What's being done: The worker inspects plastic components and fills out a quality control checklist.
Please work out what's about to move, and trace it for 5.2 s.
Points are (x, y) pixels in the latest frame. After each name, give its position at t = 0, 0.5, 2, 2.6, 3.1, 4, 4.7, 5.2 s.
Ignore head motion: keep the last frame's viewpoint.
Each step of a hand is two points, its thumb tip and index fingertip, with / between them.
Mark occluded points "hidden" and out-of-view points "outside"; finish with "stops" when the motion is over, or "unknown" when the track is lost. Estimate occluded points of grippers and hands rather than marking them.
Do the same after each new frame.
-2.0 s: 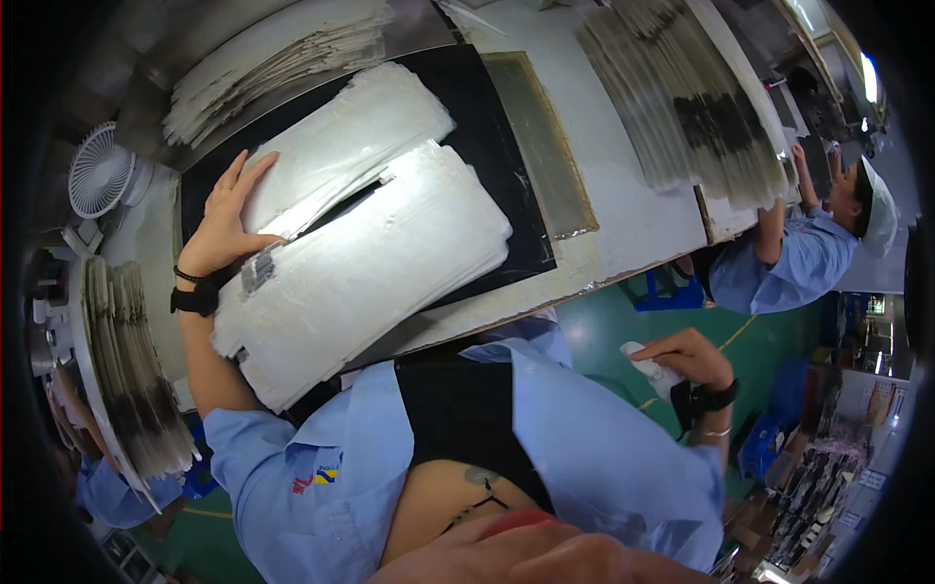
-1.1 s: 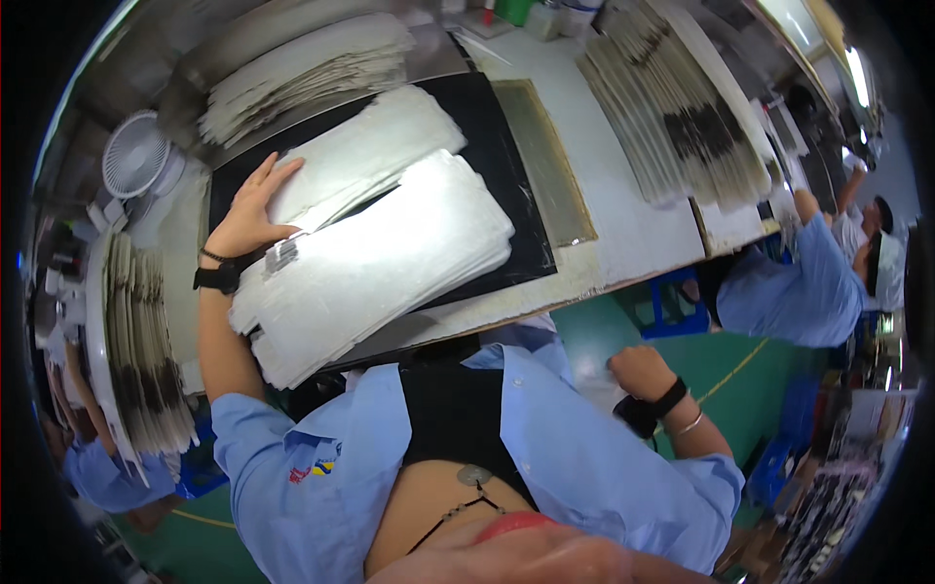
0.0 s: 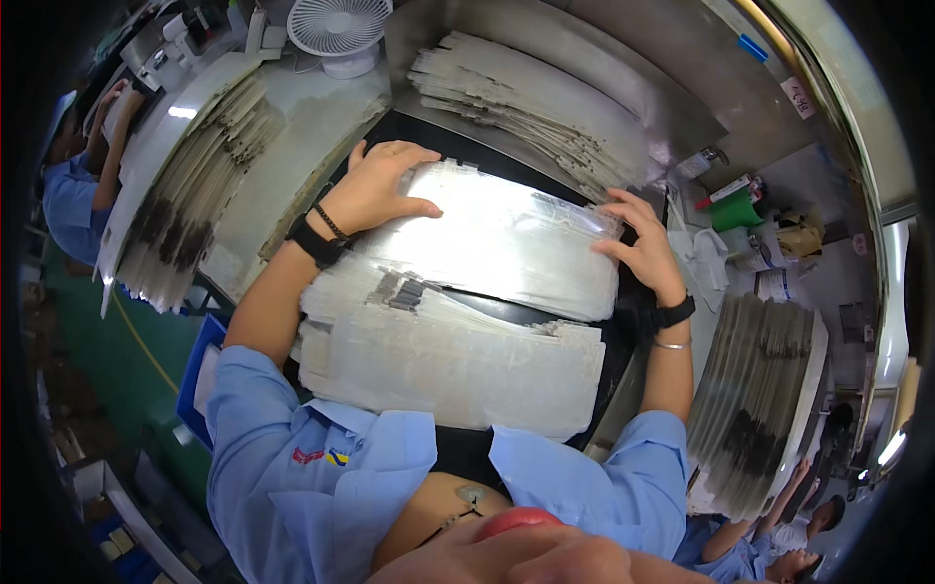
clear circuit membrane sheet: (504, 234) (506, 211) (508, 208) (514, 213) (517, 209) (511, 157) (537, 98) (537, 98)
clear circuit membrane sheet: hidden hidden hidden hidden hidden (488, 239) (488, 239) (510, 189)
left hand: (431, 217)/(431, 159) (406, 159)/(408, 147) (396, 137)/(403, 107) (401, 151)/(395, 96) (403, 155)/(397, 95) (403, 145)/(410, 128) (417, 185)/(423, 132) (397, 140)/(399, 135)
right hand: (600, 243)/(607, 208) (623, 210)/(617, 182) (628, 210)/(630, 184) (631, 209)/(635, 186) (641, 207)/(638, 184) (642, 209)/(629, 188) (648, 167)/(649, 149) (624, 207)/(615, 187)

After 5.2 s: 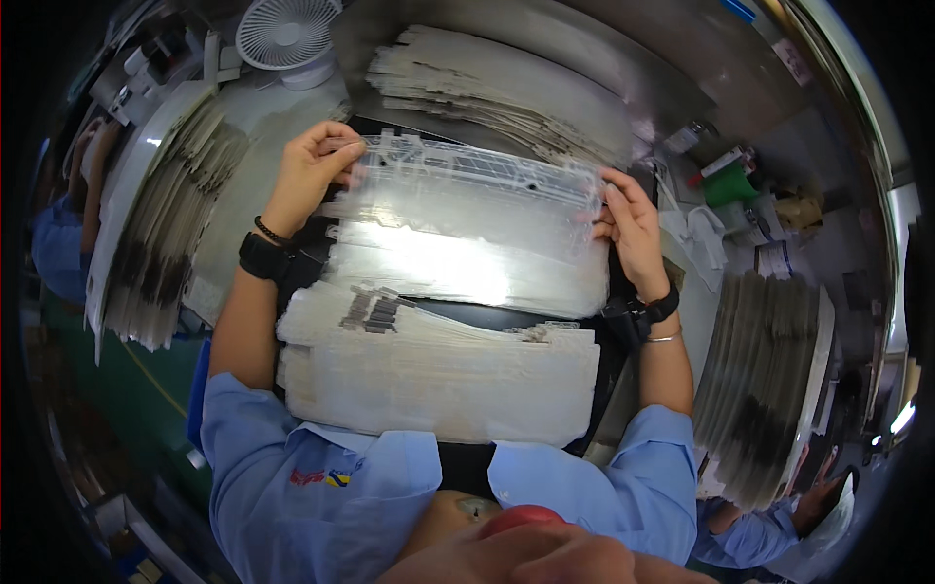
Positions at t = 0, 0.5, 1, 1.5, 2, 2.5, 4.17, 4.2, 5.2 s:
clear circuit membrane sheet: (476, 190) (477, 196) (475, 193) (479, 197) (476, 144) (471, 146) (498, 80) stops
clear circuit membrane sheet: hidden hidden hidden hidden (466, 256) (466, 256) (473, 200) (472, 201) (499, 205)
left hand: (359, 148)/(361, 142) (358, 147)/(359, 138) (366, 149)/(364, 101) (365, 158)/(355, 96) (369, 155)/(380, 139) (362, 148)/(368, 124) (364, 149)/(364, 141) (365, 149)/(365, 141) (379, 177)/(365, 100)
right hand: (609, 192)/(597, 171) (593, 200)/(597, 160) (612, 194)/(616, 159) (624, 193)/(610, 176) (615, 197)/(611, 175) (612, 187)/(604, 170) (590, 201)/(592, 161) (590, 201)/(592, 162) (628, 192)/(623, 169)

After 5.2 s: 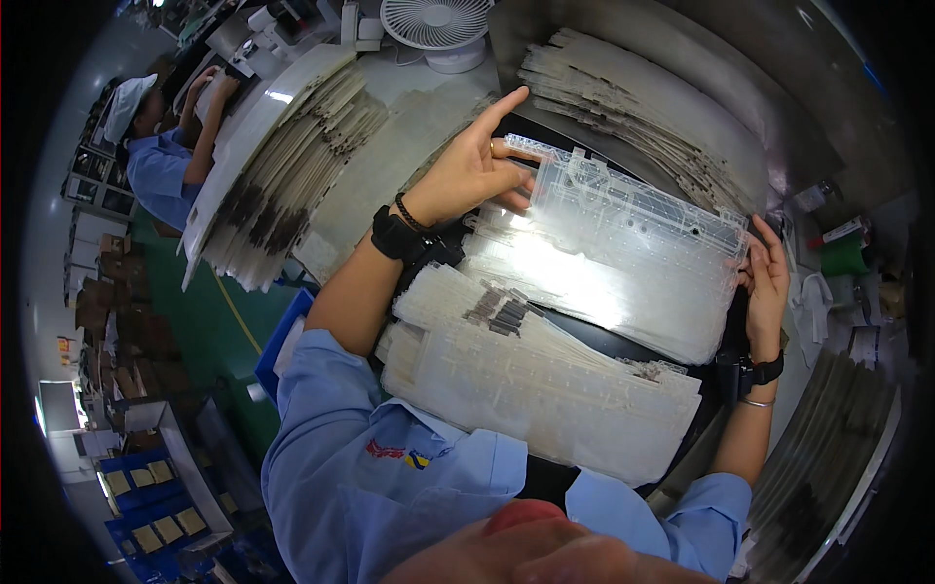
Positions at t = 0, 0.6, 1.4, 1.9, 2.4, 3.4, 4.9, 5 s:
clear circuit membrane sheet: (636, 231) (634, 180) (655, 108) (655, 108) (655, 108) (655, 108) hidden hidden
clear circuit membrane sheet: hidden (596, 276) (596, 276) (615, 239) (635, 236) (632, 233) (652, 105) (652, 105)
left hand: (526, 177)/(518, 96) (528, 162)/(534, 143) (503, 136)/(486, 89) (519, 153)/(520, 146) (510, 153)/(511, 149) (521, 170)/(513, 95) (526, 158)/(526, 112) (520, 165)/(525, 122)
right hand: (755, 244)/(754, 218) (739, 251)/(743, 223) (765, 202)/(764, 183) (718, 255)/(735, 226) (724, 252)/(731, 212) (756, 244)/(752, 219) (769, 172)/(761, 156) (755, 130)/(767, 138)

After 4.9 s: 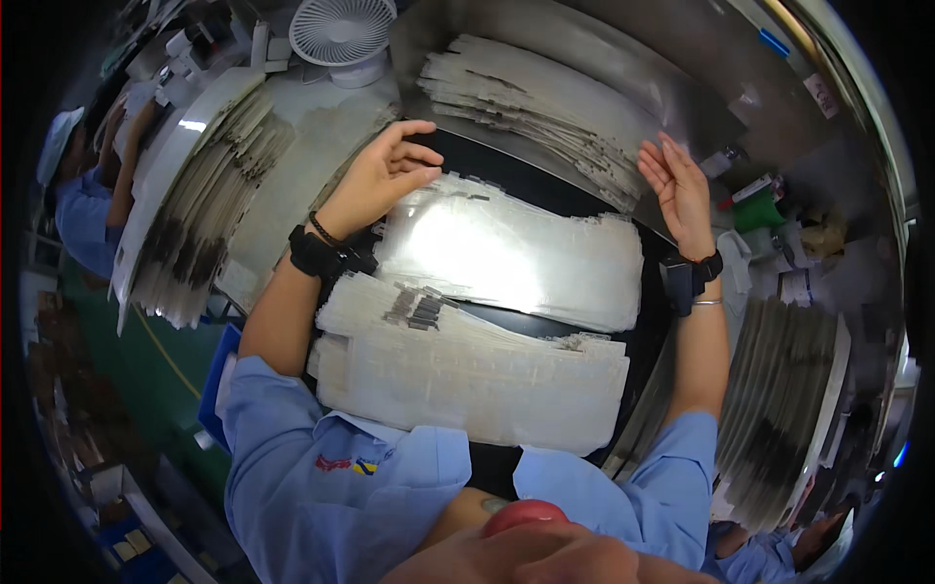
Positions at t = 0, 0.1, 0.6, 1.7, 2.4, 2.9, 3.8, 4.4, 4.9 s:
clear circuit membrane sheet: (552, 105) (552, 105) (561, 91) (572, 79) (507, 163) (513, 170) (582, 114) stops
left hand: (424, 166)/(421, 121) (419, 173)/(421, 131) (445, 170)/(444, 130) (452, 179)/(455, 144) (449, 141)/(436, 99) (504, 140)/(492, 133) (422, 257)/(453, 149) (410, 222)/(438, 142) (409, 216)/(434, 150)
right hand: (668, 146)/(660, 133) (651, 110)/(666, 116) (660, 130)/(672, 146) (672, 124)/(672, 129) (583, 188)/(579, 178) (577, 191)/(571, 179) (607, 238)/(627, 196) (574, 219)/(589, 202) (577, 226)/(588, 208)

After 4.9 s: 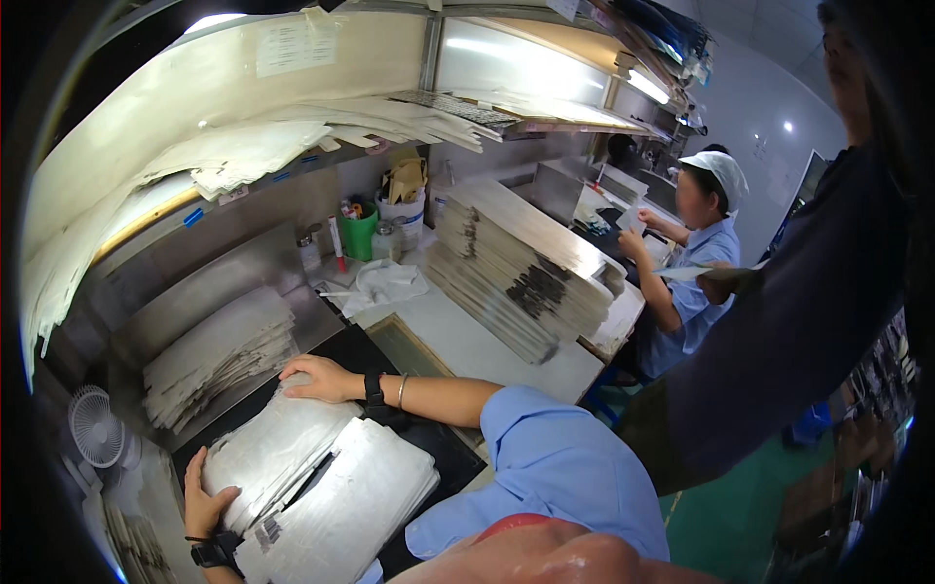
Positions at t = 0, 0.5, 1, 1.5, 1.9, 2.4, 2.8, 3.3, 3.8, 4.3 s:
clear circuit membrane sheet: (275, 445) (275, 445) (275, 445) (275, 445) (275, 445) (275, 445) (272, 440) (258, 453) (267, 427) (275, 424)
left hand: (233, 497)/(202, 450) (225, 492)/(200, 449) (219, 495)/(197, 458) (233, 496)/(207, 458) (235, 494)/(207, 457) (231, 493)/(205, 457) (216, 489)/(199, 467) (188, 482)/(179, 470) (200, 466)/(192, 458) (205, 469)/(198, 454)
right hand: (290, 396)/(286, 380) (287, 397)/(284, 380) (282, 399)/(278, 381) (291, 396)/(286, 379) (292, 394)/(287, 378) (293, 400)/(284, 376) (306, 379)/(295, 364) (284, 385)/(276, 373) (291, 377)/(281, 362) (293, 379)/(283, 363)

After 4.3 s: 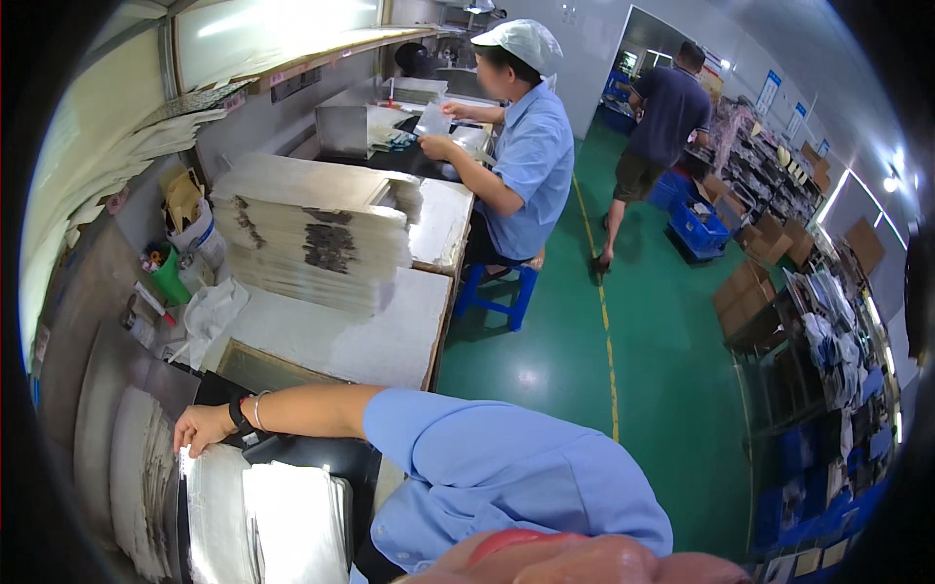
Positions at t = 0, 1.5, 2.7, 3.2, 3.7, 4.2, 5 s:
white paper checklist: hidden (665, 136) (665, 136) (690, 249) (303, 187) (139, 432) (148, 470)
left hand: outside outside/(190, 582) outside outside unknown
right hand: (196, 461)/(180, 452) (194, 460)/(179, 453) (662, 259)/(677, 268) (670, 248)/(677, 246) (306, 325)/(265, 286) (152, 429)/(140, 444) (176, 403)/(168, 408)

